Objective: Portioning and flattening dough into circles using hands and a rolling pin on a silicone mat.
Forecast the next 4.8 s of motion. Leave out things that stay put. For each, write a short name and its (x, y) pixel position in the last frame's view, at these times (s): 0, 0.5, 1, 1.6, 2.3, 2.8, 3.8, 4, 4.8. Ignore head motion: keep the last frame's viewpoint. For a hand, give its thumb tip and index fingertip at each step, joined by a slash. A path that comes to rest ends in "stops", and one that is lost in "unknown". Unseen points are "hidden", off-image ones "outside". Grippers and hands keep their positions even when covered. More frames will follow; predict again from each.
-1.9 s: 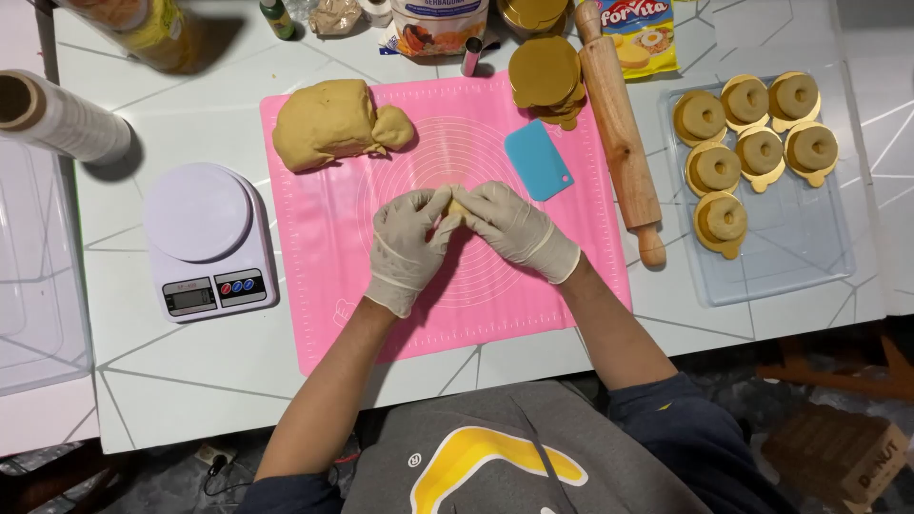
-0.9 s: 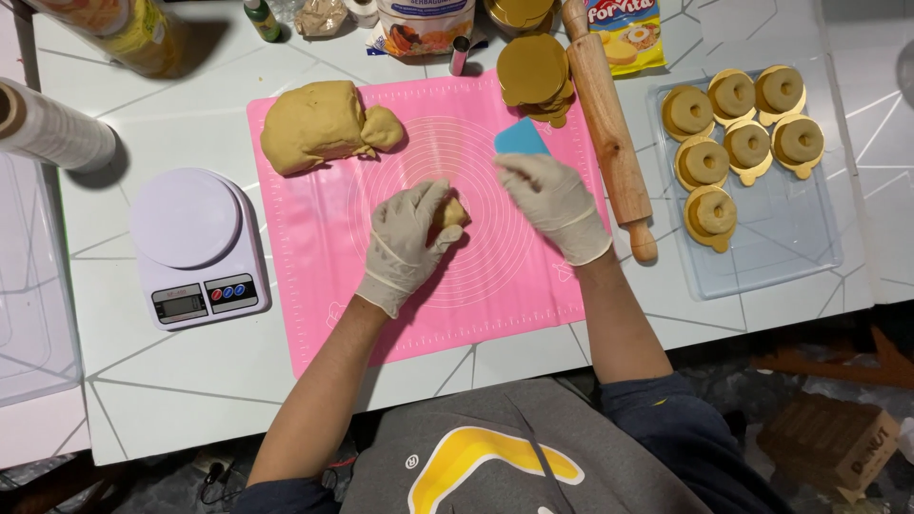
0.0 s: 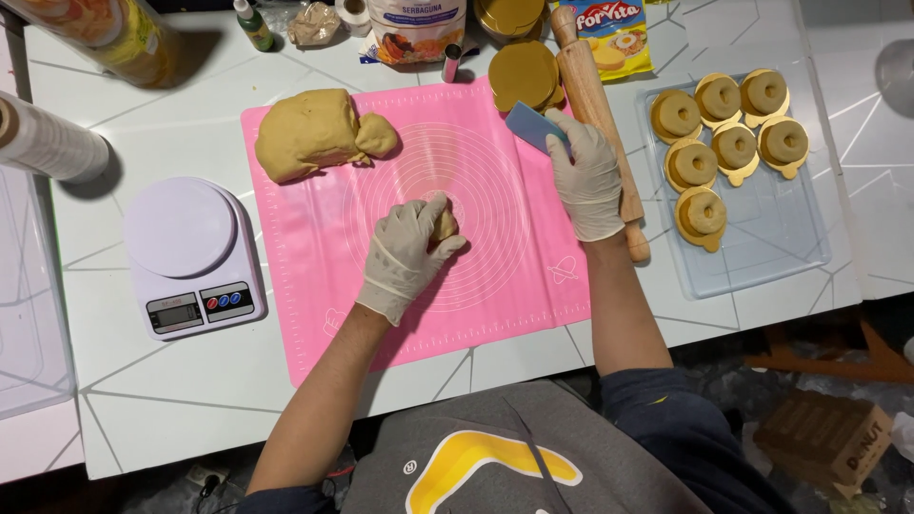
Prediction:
small yellow dough piece: (444, 224) (440, 231) (438, 236) (421, 246) stops
wooden rolling pin: (597, 114) (596, 125) (615, 99) (438, 230) (421, 244) (416, 250) (432, 247) (427, 272) (416, 261)
left hand: (466, 237)/(444, 199) (447, 241)/(444, 205) (454, 241)/(434, 215) (413, 248)/(408, 221) (396, 248)/(390, 200) (399, 248)/(387, 200) (434, 225)/(431, 225) (433, 227)/(430, 228) (405, 257)/(390, 205)
right hand: (552, 138)/(549, 114) (604, 146)/(646, 115) (599, 153)/(635, 135) (478, 241)/(476, 195) (457, 247)/(449, 210) (460, 247)/(458, 214) (455, 240)/(445, 196) (456, 280)/(451, 237) (460, 252)/(449, 211)

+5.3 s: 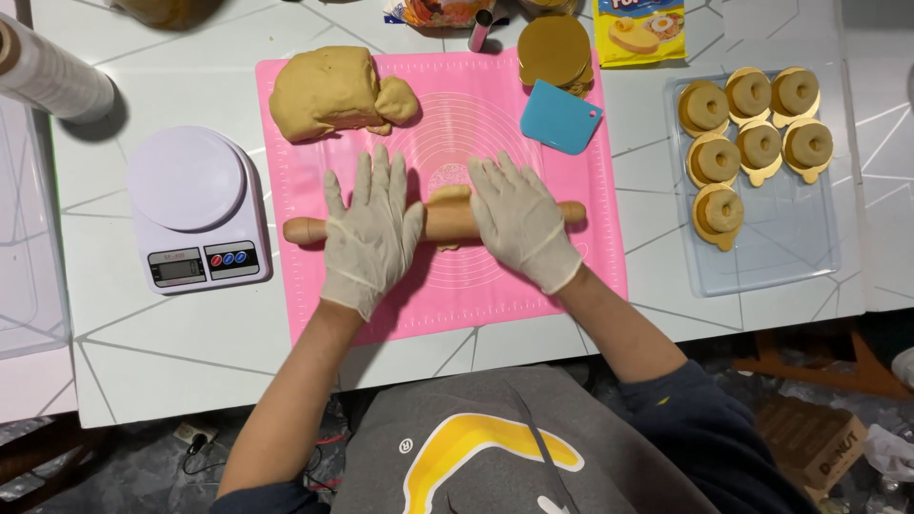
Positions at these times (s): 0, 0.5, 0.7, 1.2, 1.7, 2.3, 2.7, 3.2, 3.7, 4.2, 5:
wooden rolling pin: (436, 221) (451, 230) (459, 212) (442, 261) (435, 260) (429, 190) (435, 216) (430, 191) (426, 148) (425, 158) (425, 210)
left hand: (420, 206)/(400, 153) (440, 238)/(459, 203) (456, 212)/(459, 183) (442, 219)/(452, 198) (421, 285)/(406, 236) (397, 165)/(384, 158) (413, 208)/(396, 208) (403, 179)/(390, 183) (398, 113)/(377, 123) (426, 180)/(399, 133) (411, 223)/(406, 180)
right hand: (474, 202)/(468, 164) (470, 232)/(471, 180) (458, 193)/(468, 139) (465, 280)/(462, 236) (466, 282)/(476, 230) (461, 156)/(458, 135) (486, 201)/(471, 168) (479, 166)/(469, 140) (478, 79)/(473, 61) (477, 130)/(481, 127) (475, 212)/(461, 171)

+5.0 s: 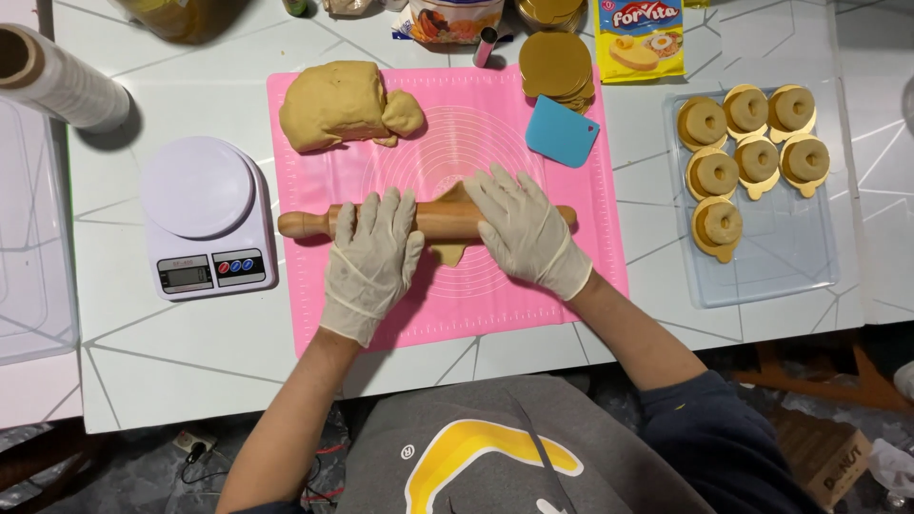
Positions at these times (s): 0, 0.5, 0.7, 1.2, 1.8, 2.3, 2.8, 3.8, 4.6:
wooden rolling pin: (430, 221) (429, 212) (430, 214) (429, 228) (427, 237) (428, 238) (429, 240) (430, 240) (438, 276)
left hand: (416, 234)/(411, 192) (417, 214)/(409, 171) (414, 219)/(414, 176) (411, 250)/(413, 205) (412, 257)/(413, 218) (417, 248)/(413, 209) (414, 243)/(414, 210) (409, 234)/(410, 200) (405, 308)/(416, 278)
right hand: (479, 224)/(465, 184) (474, 208)/(470, 159) (479, 212)/(473, 164) (479, 239)/(477, 194) (476, 263)/(477, 213) (480, 250)/(476, 202) (482, 240)/(478, 199) (481, 225)/(475, 191) (476, 305)/(481, 257)

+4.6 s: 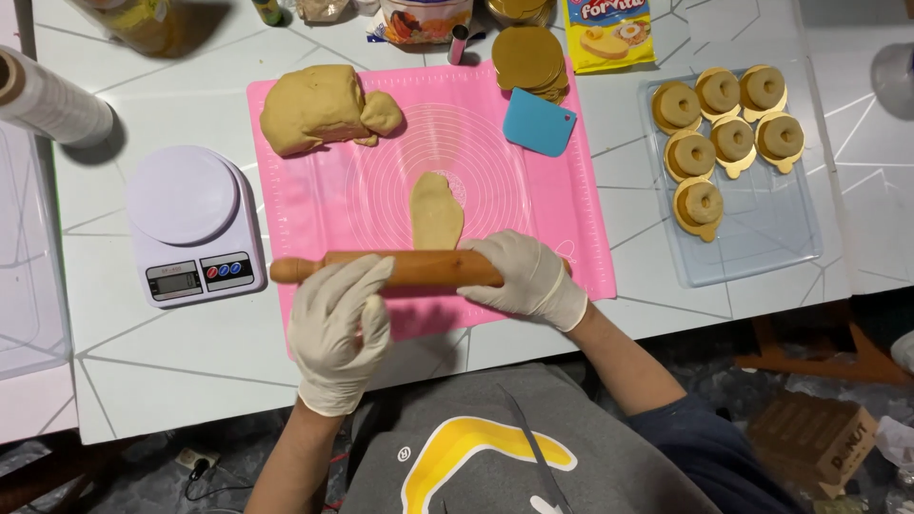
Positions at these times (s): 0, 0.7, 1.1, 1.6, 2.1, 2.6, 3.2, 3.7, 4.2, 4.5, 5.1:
small yellow dough piece: (436, 214) (439, 224) (440, 223) (432, 176) (446, 175) (446, 172) (453, 175) (452, 197) (454, 206) (442, 184) (441, 168)
wooden rolling pin: (420, 268) (621, 98) (595, 104) (599, 119) stops
left hand: (381, 296)/(391, 266) (438, 201)/(417, 188) (438, 198)/(426, 200) (433, 180)/(422, 152) (431, 182)/(426, 170) (432, 170)/(427, 170) (444, 196)/(436, 186) (452, 220)/(452, 204) (462, 226)/(460, 213) (455, 198)/(466, 179) (429, 165)/(425, 147)
right hand: (459, 296)/(460, 247) (615, 153)/(646, 132) (595, 153)/(627, 133) (436, 157)/(433, 151) (466, 146)/(462, 151) (460, 138)/(457, 146) (464, 133)/(461, 141) (444, 154)/(441, 160) (453, 153)/(440, 138) (434, 211)/(427, 155) (473, 155)/(461, 123)

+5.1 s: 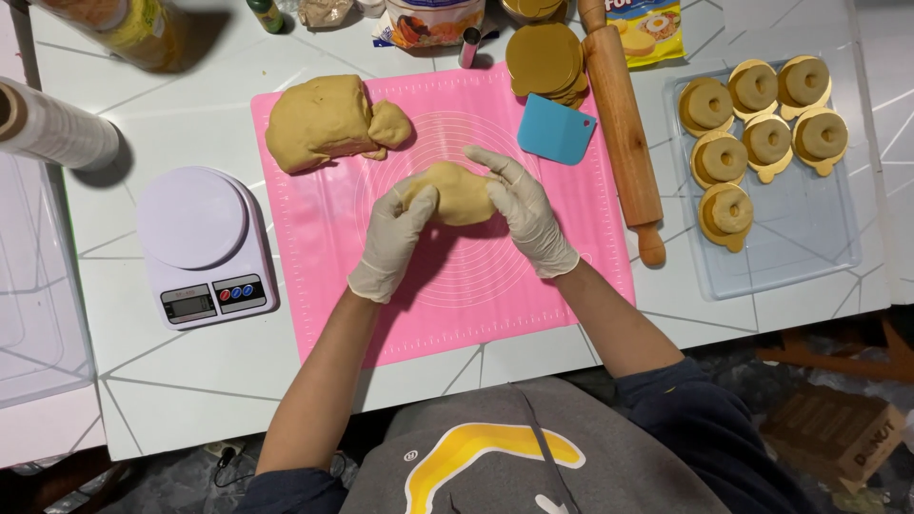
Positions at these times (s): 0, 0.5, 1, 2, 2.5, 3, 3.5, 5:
small yellow dough piece: (454, 194) (467, 218) (462, 236) (478, 247) (479, 254) (442, 195) (441, 196) (445, 210)
left hand: (442, 186)/(437, 165) (469, 216)/(463, 201) (466, 214)/(444, 160) (483, 231)/(487, 205) (499, 276)/(506, 257) (464, 207)/(465, 175) (476, 212)/(453, 188) (464, 236)/(438, 167)
right hand: (487, 181)/(475, 145) (474, 186)/(480, 200) (460, 200)/(458, 217) (463, 208)/(468, 219) (450, 228)/(455, 220) (457, 216)/(454, 161) (461, 203)/(448, 157) (458, 222)/(444, 208)

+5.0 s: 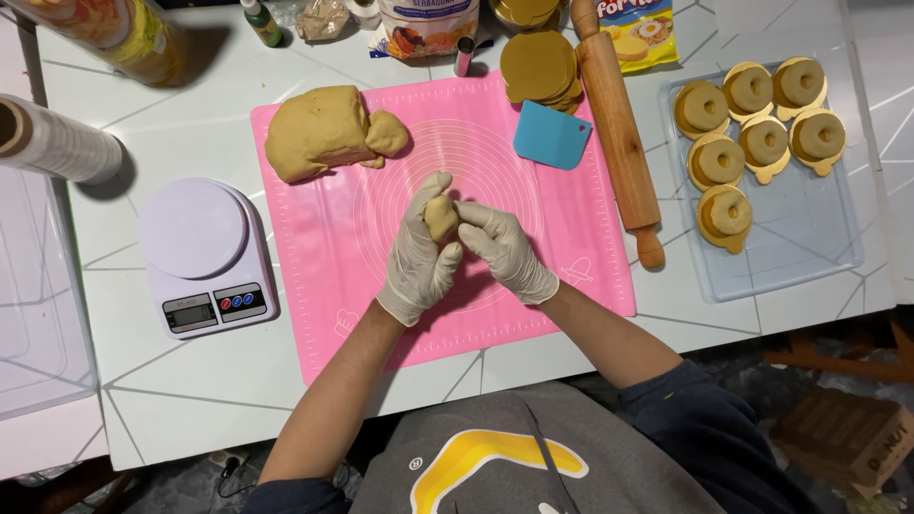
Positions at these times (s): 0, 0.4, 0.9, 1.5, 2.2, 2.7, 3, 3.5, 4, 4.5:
small yellow dough piece: (441, 218) (454, 211) (440, 220) (445, 217) (441, 212) (447, 205) (450, 210) (453, 215) (451, 235) (440, 238)
left hand: (460, 244)/(434, 176) (475, 230)/(438, 170) (443, 235)/(439, 193) (446, 219)/(434, 218) (443, 214)/(429, 179) (452, 224)/(431, 179) (472, 229)/(431, 167) (487, 246)/(428, 176) (496, 252)/(474, 197) (480, 236)/(453, 210)
right hand: (455, 230)/(441, 216) (457, 207)/(444, 211) (443, 234)/(435, 235) (456, 221)/(448, 197) (454, 211)/(443, 195) (467, 215)/(455, 172) (453, 227)/(453, 187) (438, 240)/(440, 175) (446, 249)/(449, 205) (453, 239)/(451, 231)

